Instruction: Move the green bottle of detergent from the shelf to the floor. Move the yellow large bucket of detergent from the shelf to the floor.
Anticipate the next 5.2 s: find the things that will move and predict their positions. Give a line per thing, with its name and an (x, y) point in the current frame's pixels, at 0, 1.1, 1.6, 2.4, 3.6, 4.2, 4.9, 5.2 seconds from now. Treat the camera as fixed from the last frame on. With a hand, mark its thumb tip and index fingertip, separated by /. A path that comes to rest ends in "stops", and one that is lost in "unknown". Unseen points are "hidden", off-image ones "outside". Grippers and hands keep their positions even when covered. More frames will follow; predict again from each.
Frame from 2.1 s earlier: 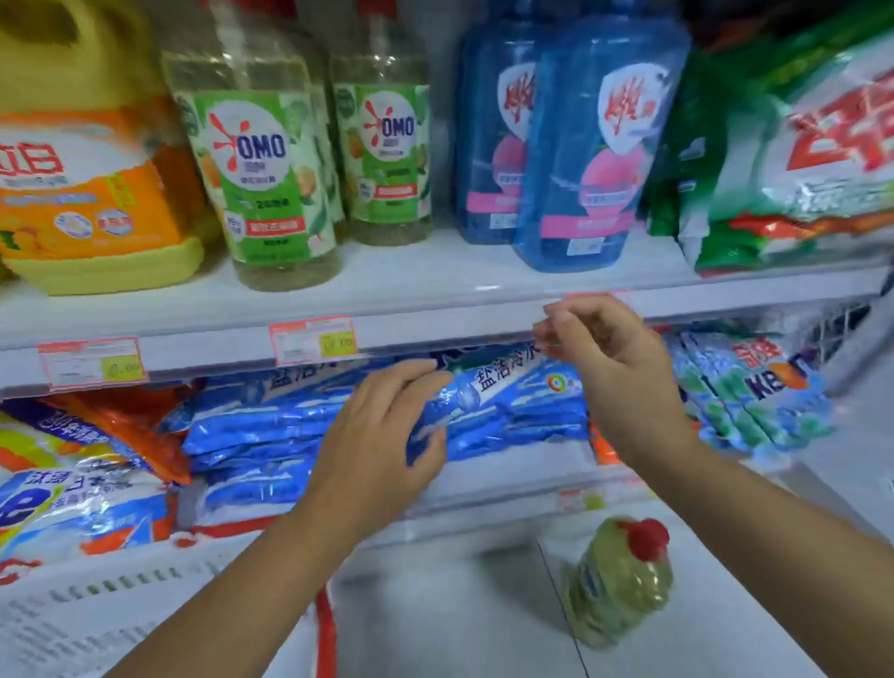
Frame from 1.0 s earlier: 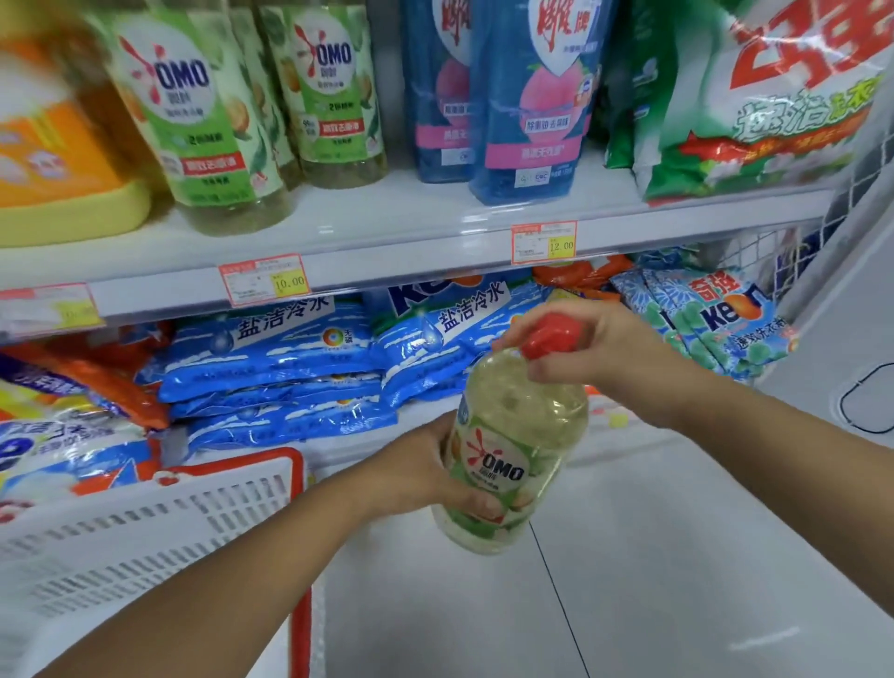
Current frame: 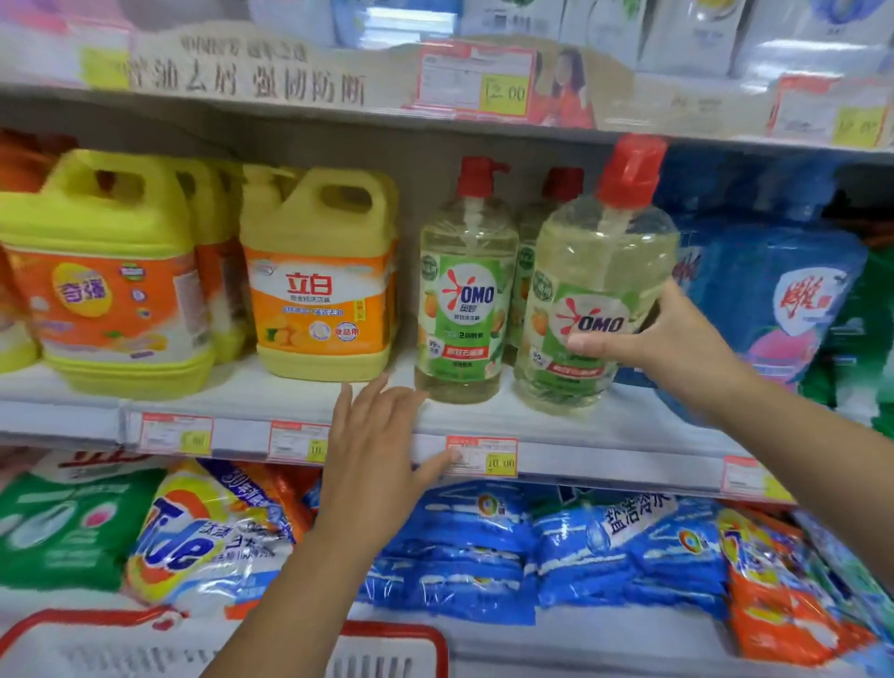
clear OMO detergent bottle with green label and red pump: (594, 294) (561, 300) stops
yellow Liby detergent jug with yellow pump: (319, 280) (319, 280) (323, 288) (501, 512) (678, 666) outside outside outside
left hand: (461, 449)/(425, 401) (312, 384)/(294, 344) (290, 402)/(251, 346) (455, 654)/(439, 536) outside/(606, 616) outside/(609, 597) outside/(495, 677) outside/(496, 668)
right hand: (564, 350)/(588, 281) (345, 294)/(348, 224) (282, 268)/(346, 199) (574, 541)/(577, 406) outside/(788, 591) (792, 646)/(775, 626) outside outside

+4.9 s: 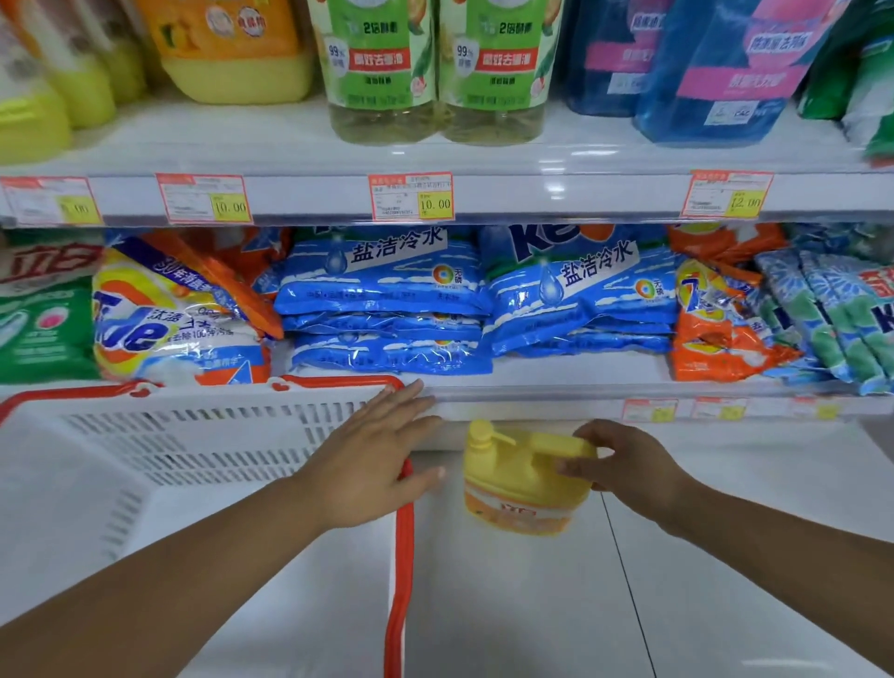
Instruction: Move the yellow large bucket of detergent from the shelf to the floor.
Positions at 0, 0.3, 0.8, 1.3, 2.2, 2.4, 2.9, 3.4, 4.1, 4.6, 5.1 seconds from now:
yellow Liby detergent jug with yellow pump: (230, 39) (230, 39) (230, 39) outside outside (325, 103) (565, 296) (601, 353) (596, 325) (415, 210) outside
left hand: (447, 469)/(449, 407) (448, 455)/(449, 400) (182, 144)/(160, 120) (180, 150)/(187, 143) (152, 148)/(64, 76) (286, 282)/(291, 207) (522, 423)/(477, 315) (539, 470)/(510, 317) (510, 429)/(499, 340) (386, 344)/(365, 271) (107, 51)/outside
right hand: (557, 470)/(570, 461) (553, 478)/(561, 448) (194, 48)/outside (195, 24)/outside outside (330, 199)/(350, 66) (777, 164)/(711, 170) (735, 315)/(683, 237) (694, 332)/(671, 232) (405, 335)/(449, 190) (124, 48)/outside

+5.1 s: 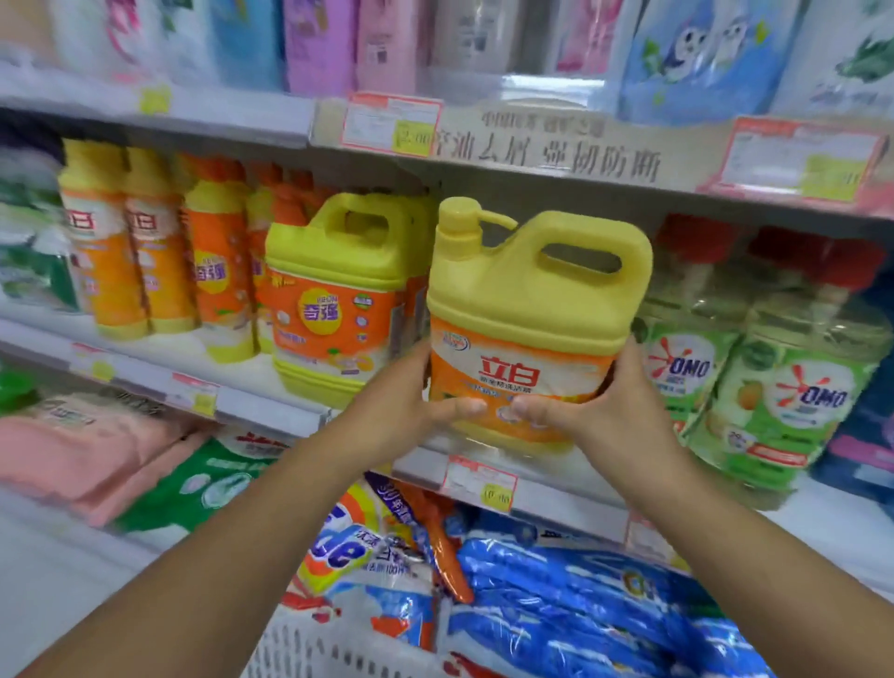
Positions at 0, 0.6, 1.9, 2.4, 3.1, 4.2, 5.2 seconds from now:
yellow Liby detergent jug with yellow pump: hidden hidden outside outside (537, 344) (510, 321) (554, 326)
yellow Liby detergent jug with yellow pump: (528, 333) (521, 313) (507, 266) stops
yellow Keon detergent jug with orange pump: (338, 301) (338, 301) (338, 301) (338, 301) (338, 301) (338, 301) (374, 318)
left hand: (494, 404)/(473, 345) (482, 427)/(463, 371) outside outside/(728, 674) (500, 388)/(476, 298) (481, 388)/(448, 328) (309, 389)/(326, 328)
right hand: (511, 410)/(570, 327) (501, 346)/(558, 306) outside outside (527, 399)/(585, 322) (506, 382)/(573, 340) (327, 276)/(423, 233)

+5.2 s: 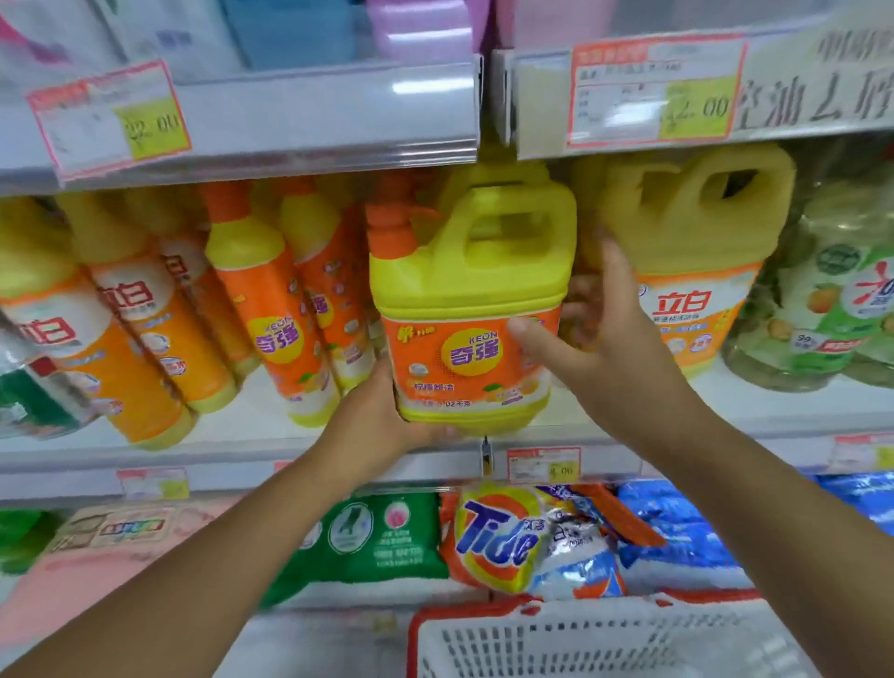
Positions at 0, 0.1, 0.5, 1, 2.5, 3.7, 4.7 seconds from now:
yellow Keon detergent jug with orange pump: (472, 315) (473, 312) (490, 379) (454, 670) outside outside outside
yellow Keon detergent jug with orange pump: (489, 175) (489, 175) (489, 175) (489, 175) (489, 175) (489, 175) (438, 301)
left hand: (469, 436)/(430, 348) (467, 433)/(430, 350) (423, 457)/(395, 361) outside/(352, 616) outside outside/(280, 624) (404, 453)/(406, 420)
right hand: (504, 321)/(576, 214) (500, 308)/(564, 210) (596, 331)/(613, 289) outside/(590, 595) outside (339, 648)/(348, 616) (450, 349)/(499, 299)

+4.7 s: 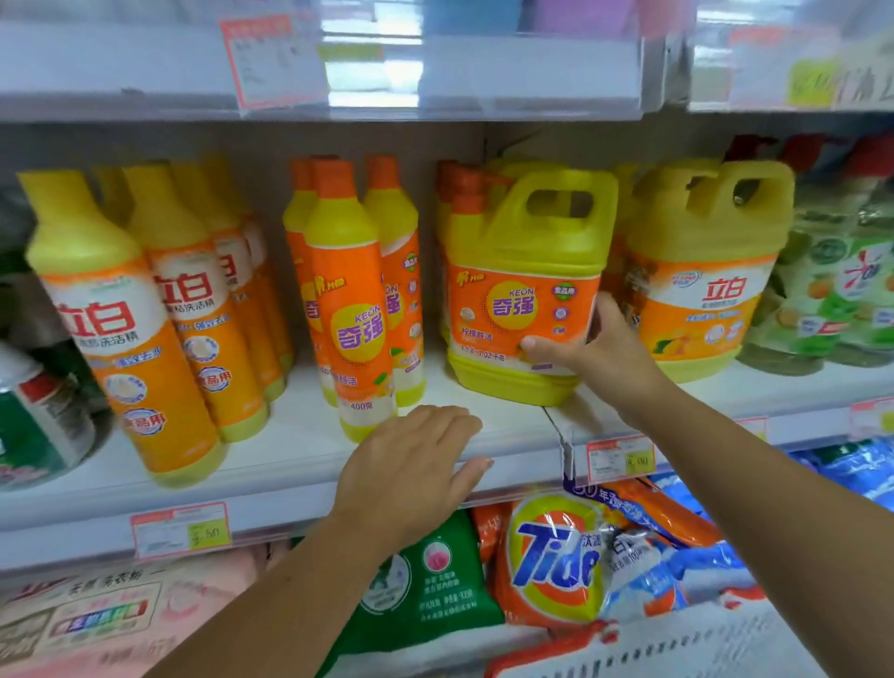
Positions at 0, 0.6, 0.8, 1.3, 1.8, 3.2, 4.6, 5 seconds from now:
yellow Keon detergent jug with orange pump: (525, 287) (607, 384) outside hidden hidden outside hidden hidden
left hand: (482, 457)/(469, 427) (536, 589)/(441, 420) outside/(430, 659) outside outside outside (489, 447)/(466, 421) (492, 446)/(464, 421)
right hand: (522, 343)/(554, 298) (624, 525)/(633, 377) outside/(625, 571) outside outside outside (496, 305)/(552, 270) (501, 328)/(545, 295)

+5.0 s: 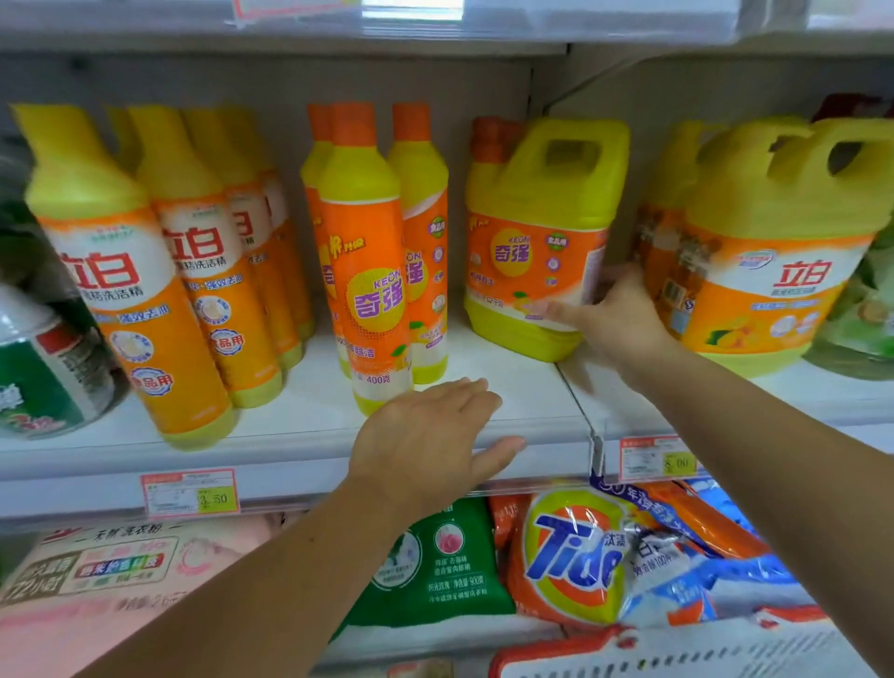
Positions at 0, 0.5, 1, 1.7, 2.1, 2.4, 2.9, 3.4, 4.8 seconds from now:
yellow Keon detergent jug with orange pump: (539, 245) (523, 241) hidden hidden hidden hidden hidden outside hidden
left hand: (514, 434)/(486, 405) (514, 435)/(488, 403) outside/(553, 576) unknown
right hand: (533, 307)/(584, 274) (540, 316)/(577, 263) outside/(755, 573) unknown

